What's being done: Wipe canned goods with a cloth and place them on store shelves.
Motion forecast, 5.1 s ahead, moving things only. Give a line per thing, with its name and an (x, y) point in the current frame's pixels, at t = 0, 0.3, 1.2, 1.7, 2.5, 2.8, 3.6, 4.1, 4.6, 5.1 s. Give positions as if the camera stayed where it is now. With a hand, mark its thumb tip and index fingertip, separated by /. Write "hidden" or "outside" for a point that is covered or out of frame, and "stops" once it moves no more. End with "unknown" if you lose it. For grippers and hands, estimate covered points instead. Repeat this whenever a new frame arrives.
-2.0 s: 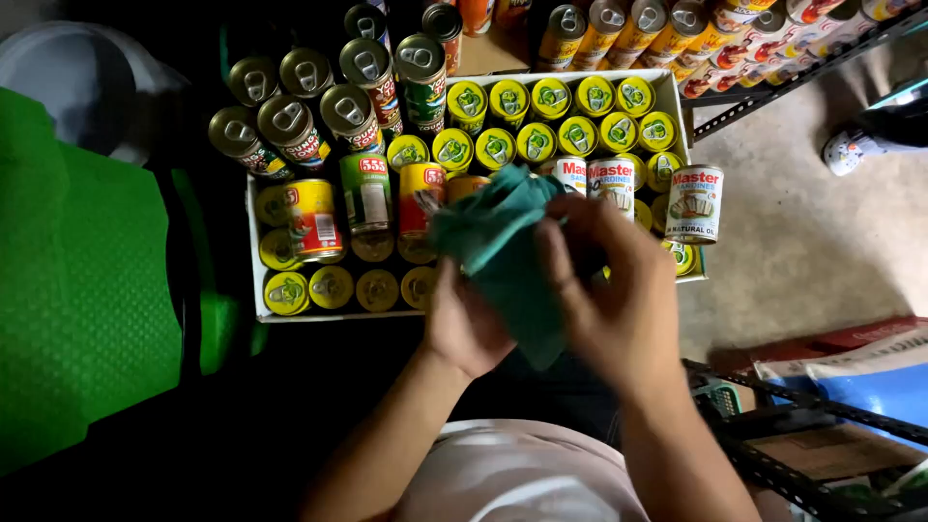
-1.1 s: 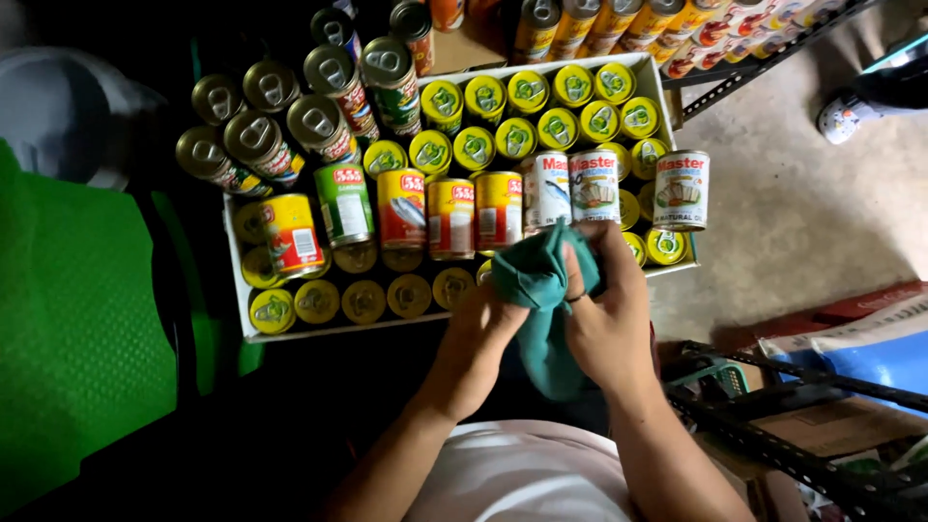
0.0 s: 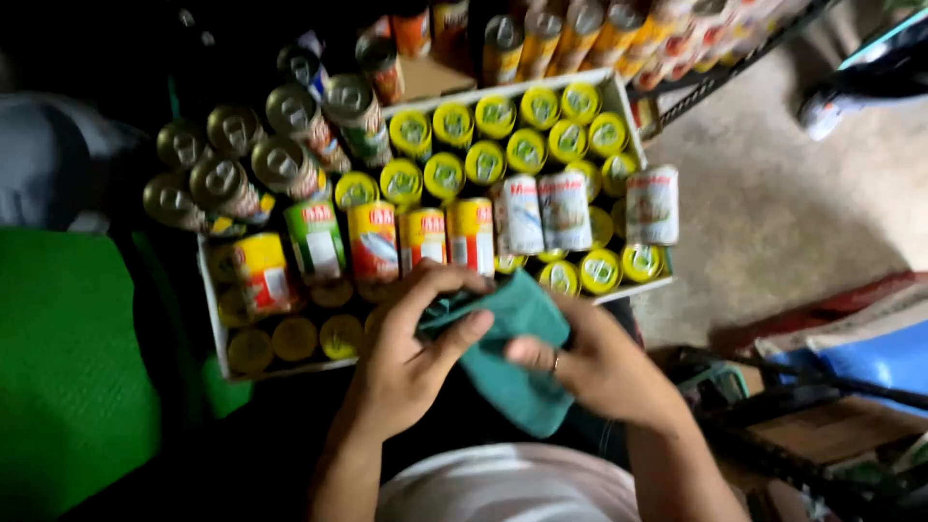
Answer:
teal cleaning cloth: (515, 345) (562, 297) outside outside outside outside outside outside outside outside
left hand: (486, 322)/(486, 290) (447, 257)/(442, 214) outside outside outside outside outside outside outside outside
right hand: (513, 354)/(508, 313) (575, 290)/(566, 283) outside outside outside outside outside outside outside outside

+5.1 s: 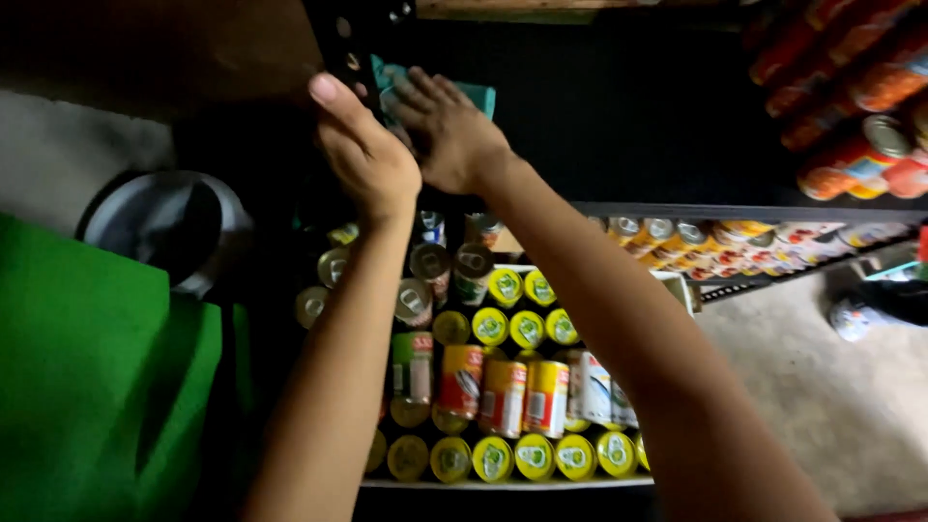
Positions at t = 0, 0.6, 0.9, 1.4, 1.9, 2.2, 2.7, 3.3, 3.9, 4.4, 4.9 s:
teal cleaning cloth: (432, 101) (537, 218) (787, 329) (801, 448) (818, 438) (812, 453) (805, 409) (585, 462) (608, 459) (636, 479) (619, 455)
white Master sardines can: (728, 393) (728, 393) (728, 393) (728, 393) (728, 393) (734, 407) (593, 370) (562, 473) (562, 497) (553, 490) (549, 464)
right hand: (397, 140)/(387, 95) (557, 261)/(515, 225) (798, 352)/(793, 335) (827, 465)/(823, 467) (850, 459)/(828, 453) (835, 466)/(819, 458) (838, 440)/(818, 410) outside/(595, 469) outside/(644, 463) outside/(666, 456) outside/(643, 462)

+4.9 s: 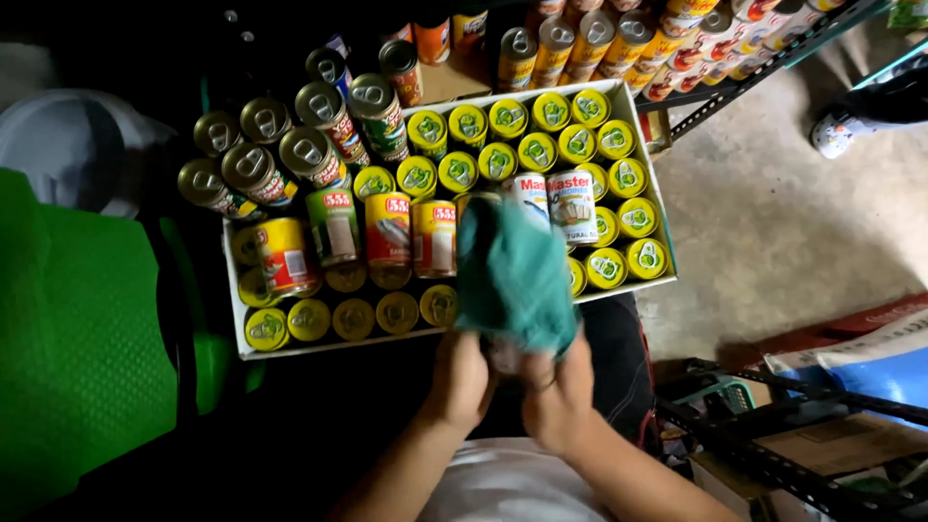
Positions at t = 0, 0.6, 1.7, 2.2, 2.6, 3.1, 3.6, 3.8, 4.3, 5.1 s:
teal cleaning cloth: (515, 276) (469, 353) (474, 381) (530, 350) (555, 329) (592, 319) (571, 338) (595, 321) (562, 336) (579, 310)
white Master sardines can: (503, 331) (479, 293) (491, 307) (444, 291) (465, 289) (494, 304) (488, 293) (470, 287) (489, 314) (490, 289)
left hand: (435, 396)/(451, 372) (433, 404)/(448, 374) (482, 340)/(498, 292) (432, 297)/(444, 244) (470, 316)/(458, 254) (498, 331)/(480, 253) (503, 327)/(474, 246) (510, 322)/(466, 248) (516, 337)/(525, 283) (492, 322)/(485, 254)
right hand: (529, 349)/(541, 281) (506, 391)/(492, 335) (502, 423)/(482, 384) (538, 383)/(540, 348) (538, 363)/(576, 333) (556, 346)/(609, 315) (544, 362)/(582, 322) (569, 356)/(619, 313) (563, 367)/(588, 335) (585, 346)/(610, 315)

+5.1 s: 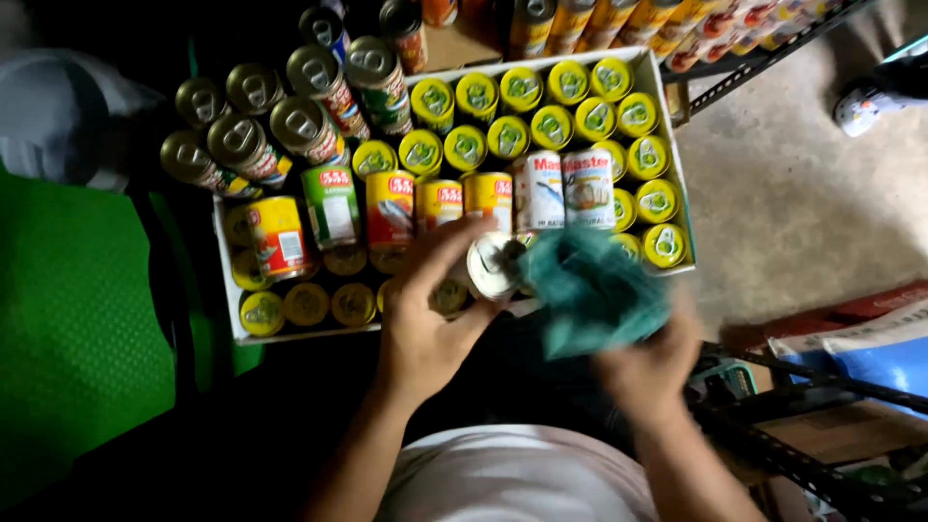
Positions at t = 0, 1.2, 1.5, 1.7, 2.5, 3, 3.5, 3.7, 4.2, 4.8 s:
teal cleaning cloth: (592, 290) (661, 203) (653, 205) (661, 201) (702, 208) (686, 212) (608, 281) (478, 348) (553, 303) (519, 346)
white Master sardines can: (500, 267) outside outside outside outside hidden hidden hidden hidden hidden
white Master sardines can: (589, 188) (589, 188) (589, 188) (589, 188) (589, 188) (596, 230) (518, 317) (483, 306) (503, 336) (501, 301)
left hand: (502, 301)/(496, 229) (768, 25)/outside outside outside outside (574, 264)/(608, 180) (508, 330)/(522, 269) (489, 331)/(501, 270) (484, 309)/(518, 275) (476, 290)/(516, 273)
right hand: (597, 328)/(624, 296) (642, 230)/(674, 195) (636, 226)/(667, 190) (641, 222)/(673, 190) (677, 221)/(723, 199) (664, 226)/(721, 204) (591, 316)/(633, 278) (500, 382)/(506, 343) (532, 358)/(556, 310) (521, 376)/(532, 341)

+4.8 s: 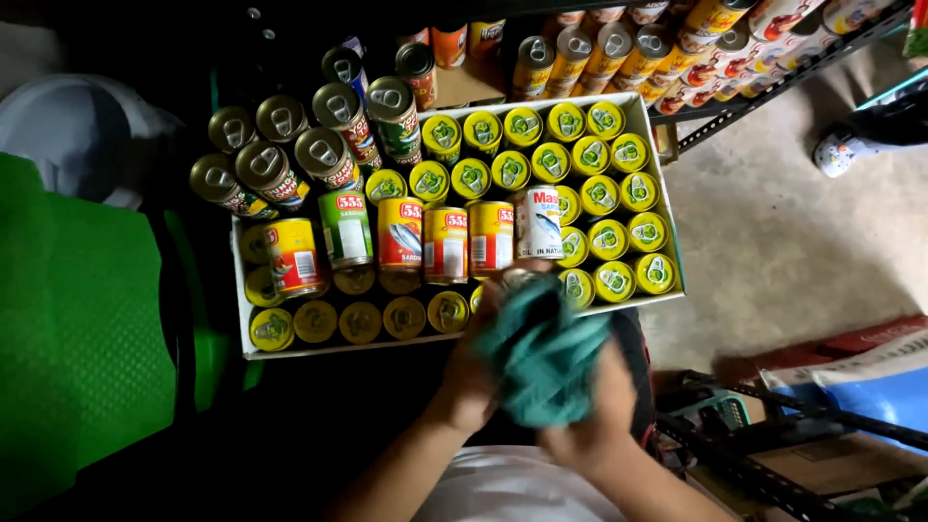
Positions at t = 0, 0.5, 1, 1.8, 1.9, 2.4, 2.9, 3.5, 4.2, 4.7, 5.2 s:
teal cleaning cloth: (542, 352) (532, 367) (515, 375) (552, 291) (507, 328) (499, 323) (498, 81) (481, 115) (530, 89) (498, 109) (483, 107)
white Master sardines can: (519, 312) (521, 301) (510, 306) (500, 320) (485, 287) (478, 262) (461, 134) (468, 135) (477, 136) (466, 154) (453, 138)
left hand: (501, 300)/(536, 285) (521, 315)/(524, 266) (500, 300)/(506, 266) (477, 283)/(512, 260) (468, 277)/(500, 254) (427, 251)/(480, 252) (455, 113)/(455, 103) (457, 114)/(461, 86) (462, 121)/(474, 81) (471, 110)/(461, 84) (432, 107)/(444, 98)
right hand: (544, 382)/(555, 347) (533, 400)/(534, 366) (523, 415)/(519, 375) (533, 356)/(558, 310) (506, 376)/(527, 334) (496, 373)/(507, 347) (495, 160)/(515, 105) (481, 172)/(507, 120) (509, 148)/(536, 95) (487, 168)/(522, 122) (482, 166)/(512, 115)

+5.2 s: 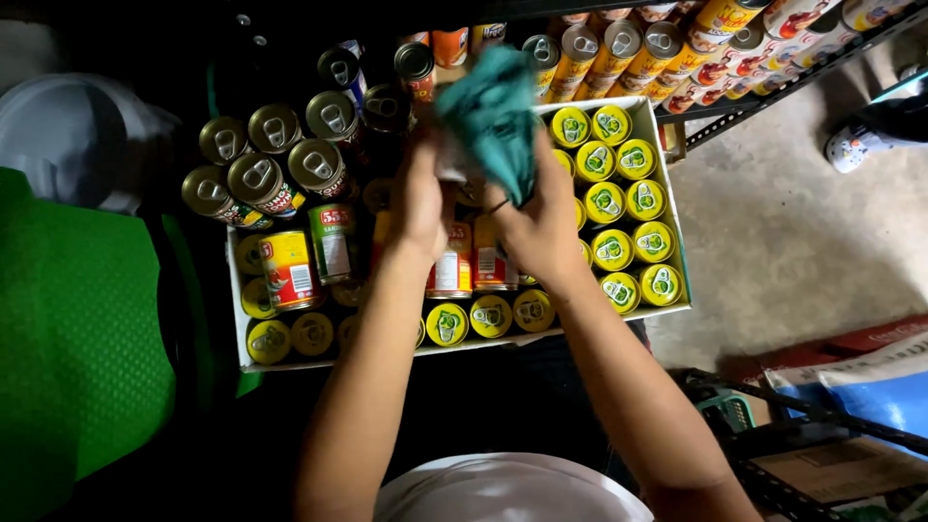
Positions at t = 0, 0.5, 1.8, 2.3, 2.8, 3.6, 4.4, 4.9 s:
teal cleaning cloth: (490, 119) (522, 142) (530, 137) (554, 178) (608, 161) (598, 156) (698, 51) (683, 59)
white Master sardines can: (458, 148) (452, 114) (479, 149) (465, 129) (496, 141) outside outside outside
left hand: (437, 118)/(450, 106) (439, 127)/(442, 97) (495, 177)/(485, 110) (487, 165)/(457, 91) (466, 124)/(505, 83) outside outside outside
right hand: (488, 179)/(520, 128) (517, 185)/(532, 122) (516, 175)/(531, 124) (584, 151)/(564, 118) (594, 139)/(613, 133) (590, 142)/(595, 133) (664, 84)/(709, 23) (653, 91)/(698, 16)

